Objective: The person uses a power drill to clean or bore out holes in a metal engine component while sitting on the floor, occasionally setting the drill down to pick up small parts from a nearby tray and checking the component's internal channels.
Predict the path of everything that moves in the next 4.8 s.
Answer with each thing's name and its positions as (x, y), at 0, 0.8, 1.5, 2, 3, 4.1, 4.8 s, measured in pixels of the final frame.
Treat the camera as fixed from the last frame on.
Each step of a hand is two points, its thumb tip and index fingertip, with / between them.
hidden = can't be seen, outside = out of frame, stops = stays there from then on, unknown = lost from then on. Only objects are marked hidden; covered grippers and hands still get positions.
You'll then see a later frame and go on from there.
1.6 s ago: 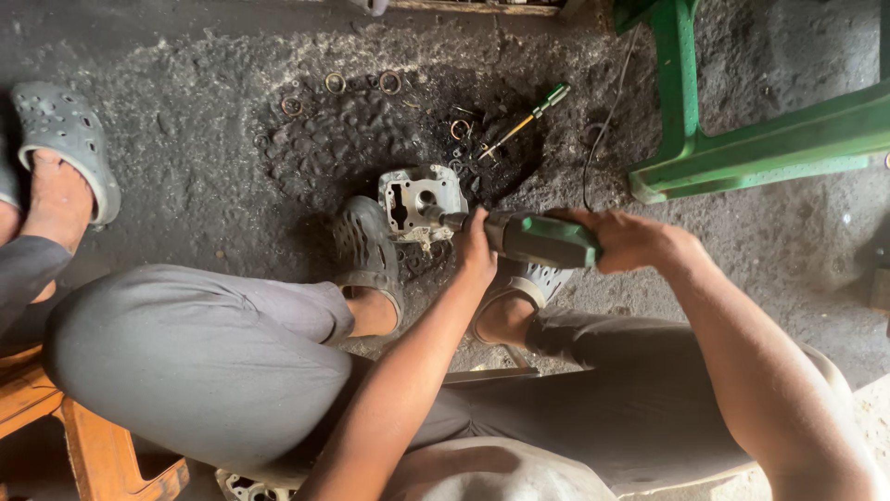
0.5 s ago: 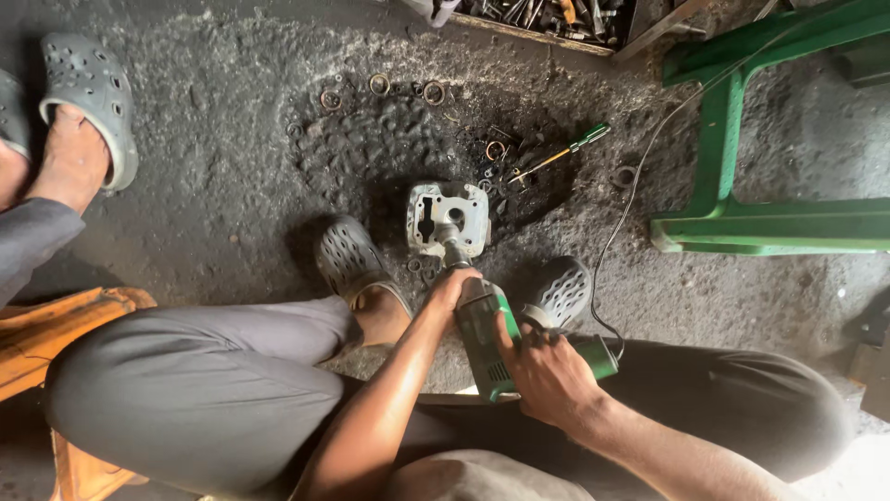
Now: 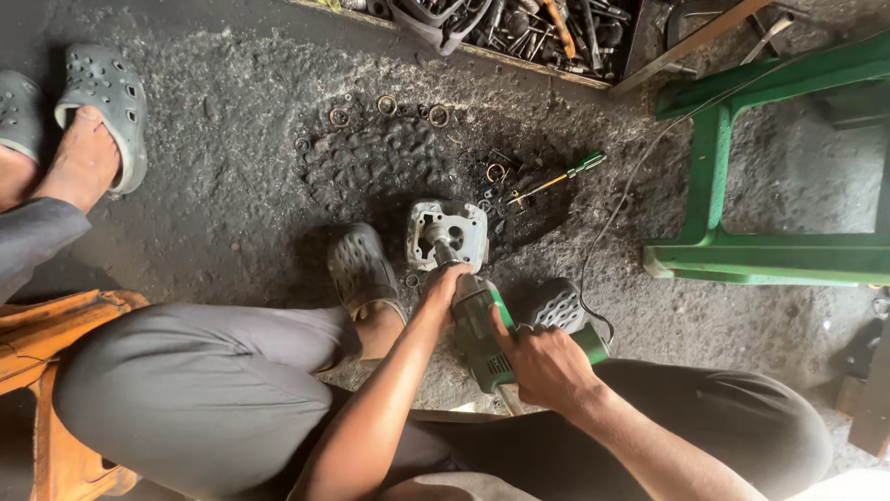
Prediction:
green power drill: (484, 328) (491, 340) (483, 322) (486, 329) (488, 313) stops
large ball-shaped grinding bit: (435, 235) (432, 248) (435, 221) (444, 234) (440, 217) (426, 244) (431, 234)
left hand: (465, 268)/(465, 275) (466, 272)/(470, 275) (464, 260)/(469, 266) (471, 267)/(473, 275) (471, 251)/(470, 255) (464, 254)/(462, 258) (465, 250)/(454, 249)
right hand: (523, 374)/(496, 302) (524, 389)/(508, 308) (501, 377)/(499, 298) (500, 394)/(505, 308) (511, 362)/(504, 288) (546, 355)/(505, 280) (536, 359)/(507, 280)

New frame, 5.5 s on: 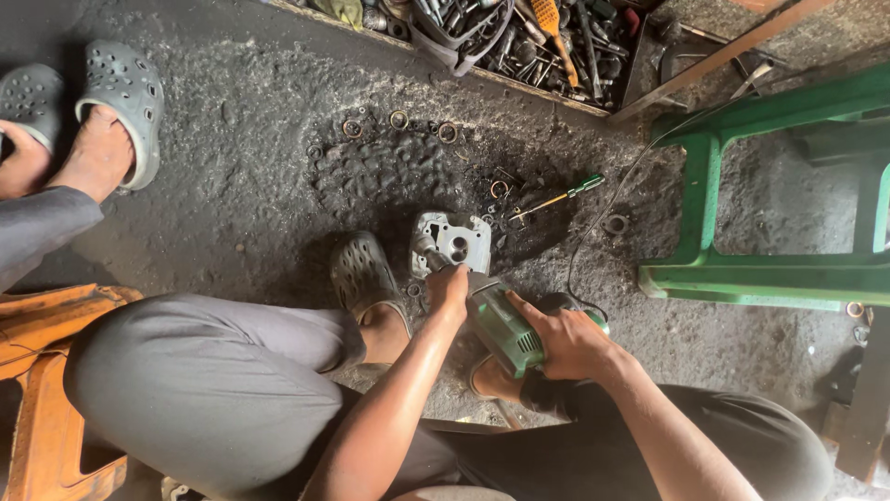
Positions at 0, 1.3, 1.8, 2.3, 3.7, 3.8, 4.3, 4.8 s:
large ball-shaped grinding bit: (424, 248) (425, 244) (431, 255) (431, 275) (431, 253) (433, 250) (431, 246) (439, 229)

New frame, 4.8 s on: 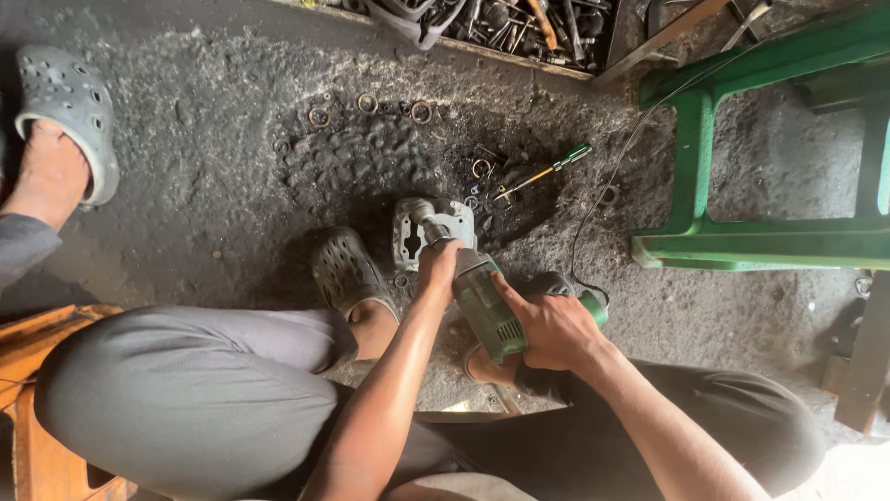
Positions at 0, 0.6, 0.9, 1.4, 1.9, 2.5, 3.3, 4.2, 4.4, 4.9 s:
green power drill: (487, 306) (491, 300) (476, 283) (483, 202) (475, 280) (468, 282) (457, 297) (469, 300) (468, 303) (455, 274)
large ball-shaped grinding bit: (421, 213) (437, 227) (431, 220) (415, 220) (428, 215) (422, 217) (336, 216) (388, 189) (392, 187) (375, 156)
left hand: (460, 242)/(458, 248) (474, 245)/(482, 254) (441, 237)/(463, 239) (456, 250)/(472, 255) (449, 231)/(473, 237) (440, 230)/(460, 238) (383, 218)/(382, 228) (429, 221)/(425, 222) (433, 226)/(431, 228) (423, 204)/(418, 208)
right hand: (535, 348)/(500, 270) (527, 332)/(499, 265) (508, 317)/(490, 255) (525, 231)/(506, 190) (499, 305)/(474, 237) (501, 301)/(478, 248) (511, 346)/(474, 287) (520, 355)/(501, 297) (515, 367)/(504, 308) (493, 346)/(493, 296)

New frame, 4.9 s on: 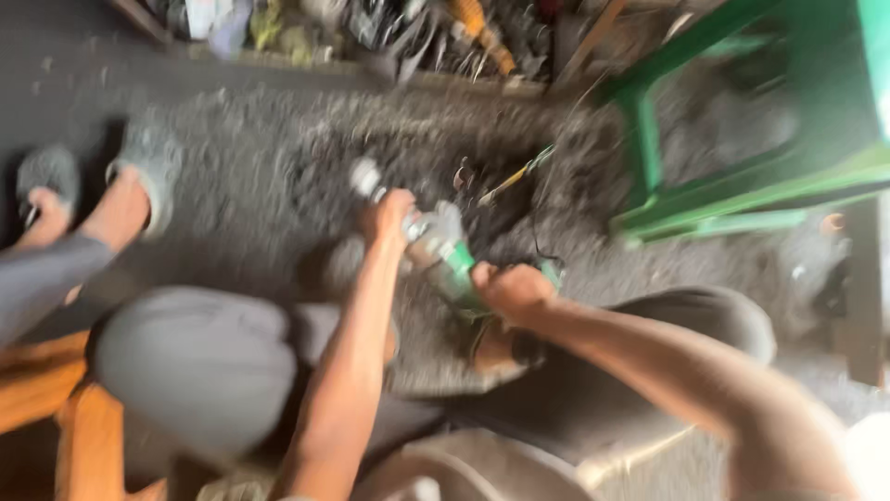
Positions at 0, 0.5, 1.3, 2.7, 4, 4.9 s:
green power drill: (451, 267) (502, 306) (526, 331) (527, 328) (517, 343) (515, 330)
large ball-shaped grinding bit: (366, 177) (437, 218) (386, 68) (399, 78) (457, 183) (457, 183)
small black tray of bits: (394, 24) (394, 24) (394, 24) (405, 56) (455, 159) (455, 159)
left hand: (413, 212)/(409, 217) (447, 232)/(453, 238) (388, 85)/(391, 92) (395, 101)/(392, 99) (472, 76)/(455, 62) (463, 35)/(459, 34)
right hand: (497, 330)/(487, 279) (559, 343)/(535, 295) (552, 371)/(553, 330) (550, 371)/(554, 332) (548, 361)/(549, 354) (546, 349)/(551, 345)

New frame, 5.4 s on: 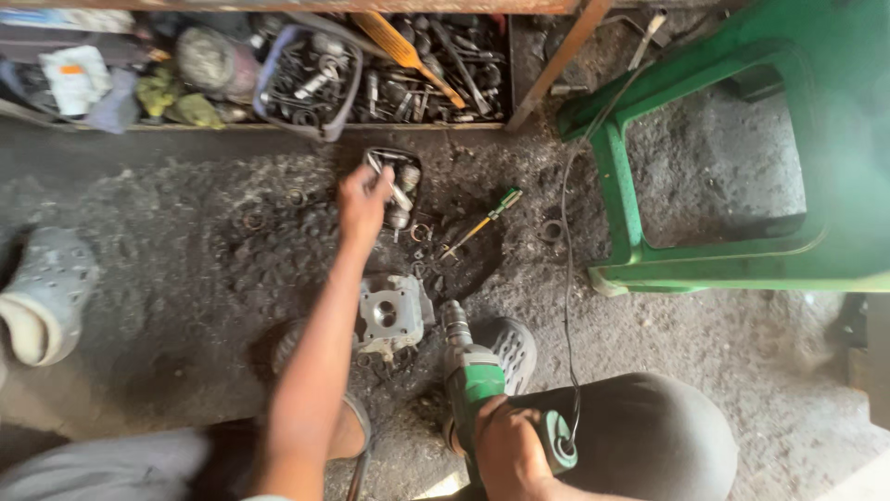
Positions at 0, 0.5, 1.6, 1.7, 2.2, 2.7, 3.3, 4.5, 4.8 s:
green power drill: (477, 387) (492, 398) (489, 406) (490, 405) (492, 403) (494, 403) (486, 405) (484, 391) (487, 389)
small metal grinding bit: (389, 185) (449, 280) (451, 310) (453, 312) (458, 309) (459, 318) (455, 315) (444, 302) (448, 302)
left hand: (392, 170)/(390, 182) (451, 295)/(455, 292) (468, 304)/(474, 307) (469, 304)/(476, 308) (483, 310)/(484, 319) (507, 338)/(505, 342) (488, 338)/(485, 340) (453, 298)/(463, 302) (456, 301)/(466, 305)
right hand: (494, 451)/(499, 401) (535, 469)/(510, 407) (538, 495)/(520, 442) (538, 495)/(521, 447) (536, 484)/(521, 438) (535, 489)/(516, 451) (523, 479)/(510, 436) (534, 495)/(499, 422) (531, 487)/(502, 420)

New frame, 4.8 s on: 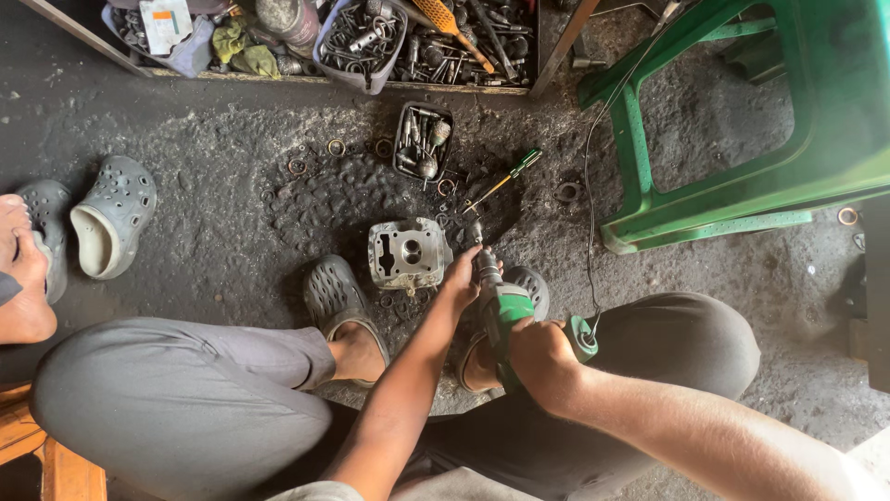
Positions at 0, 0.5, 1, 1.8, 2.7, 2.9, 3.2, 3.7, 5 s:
green power drill: (508, 315) (506, 319) (507, 319) (509, 333) (481, 264) (460, 259) (460, 251) (454, 261) (444, 245)
silver engine cylinder head: (407, 253) (407, 253) (407, 253) (409, 253) (368, 208) (370, 213) (370, 212) (377, 211) (367, 210)
small metal grinding bit: (477, 232) (479, 241) (475, 242) hidden (408, 246) (378, 237) (367, 218) (376, 213) (377, 220)
left hand: (479, 245)/(487, 250) (509, 268)/(503, 273) (506, 273)/(504, 280) (387, 264)/(371, 259) (367, 206)/(338, 168) (380, 196)/(347, 177) (383, 193)/(343, 178) (379, 179)/(327, 177) (392, 190)/(338, 169)
right hand: (551, 382)/(526, 323) (548, 384)/(521, 335) (547, 389)/(514, 338) (543, 359)/(495, 298) (529, 300)/(502, 231) (495, 293)/(484, 220) (497, 290)/(487, 220) (500, 295)/(473, 234) (487, 268)/(479, 225)

